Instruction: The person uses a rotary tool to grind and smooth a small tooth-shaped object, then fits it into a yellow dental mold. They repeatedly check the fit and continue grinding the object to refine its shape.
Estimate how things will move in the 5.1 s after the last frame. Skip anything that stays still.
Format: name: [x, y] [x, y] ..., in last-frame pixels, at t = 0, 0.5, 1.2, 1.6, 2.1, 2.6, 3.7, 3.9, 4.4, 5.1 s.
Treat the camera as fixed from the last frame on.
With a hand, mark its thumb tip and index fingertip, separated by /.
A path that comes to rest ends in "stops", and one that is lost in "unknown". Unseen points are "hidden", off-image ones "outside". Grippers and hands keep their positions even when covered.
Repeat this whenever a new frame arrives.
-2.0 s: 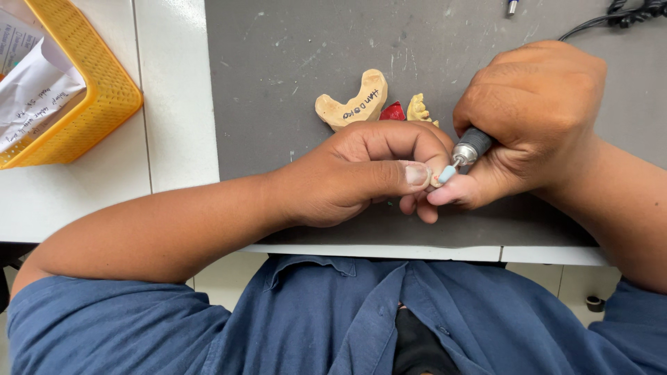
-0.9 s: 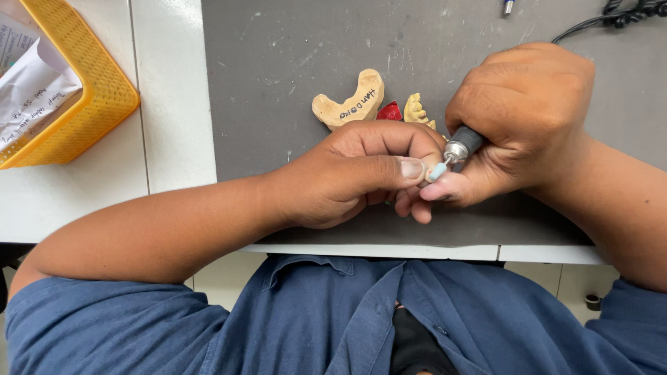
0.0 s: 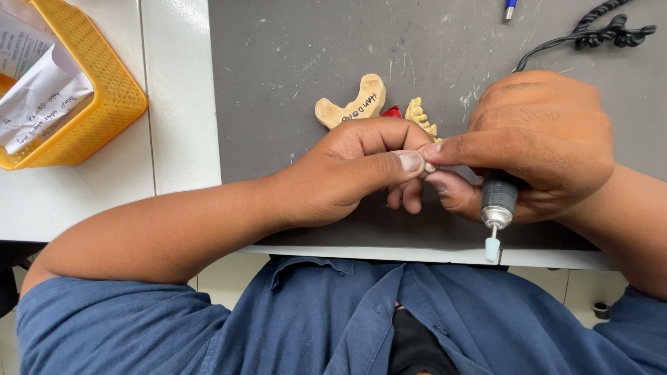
small ivory tooth crown: [429, 167] [436, 148] [441, 159] [429, 170] [422, 177] [422, 173] [422, 174] [421, 171] stops
black rotary tool with light blue tip: [499, 195] [500, 190] [520, 184] [507, 167] [469, 153] [466, 154] [466, 151] stops
left hand: [417, 158]/[432, 180] [420, 155]/[427, 156] [431, 174]/[428, 158] [428, 183]/[422, 160] [425, 186]/[410, 171] [426, 183]/[412, 168] [421, 181]/[410, 165] stops
right hand: [430, 175]/[435, 151] [438, 157]/[451, 134] [442, 172]/[451, 141] [435, 200]/[488, 141] [409, 203]/[477, 139] [409, 198]/[473, 137] stops

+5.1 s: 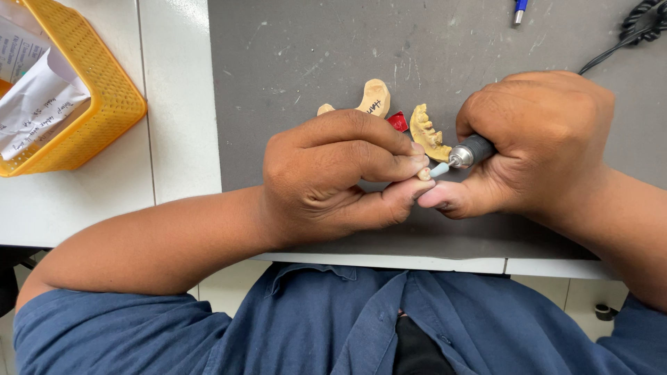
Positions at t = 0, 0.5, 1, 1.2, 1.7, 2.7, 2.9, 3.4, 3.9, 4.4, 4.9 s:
black rotary tool with light blue tip: [472, 150] [474, 150] [475, 151] [480, 149] [475, 150] [477, 151] [477, 151] [486, 152] [480, 155] [481, 152] [487, 154]

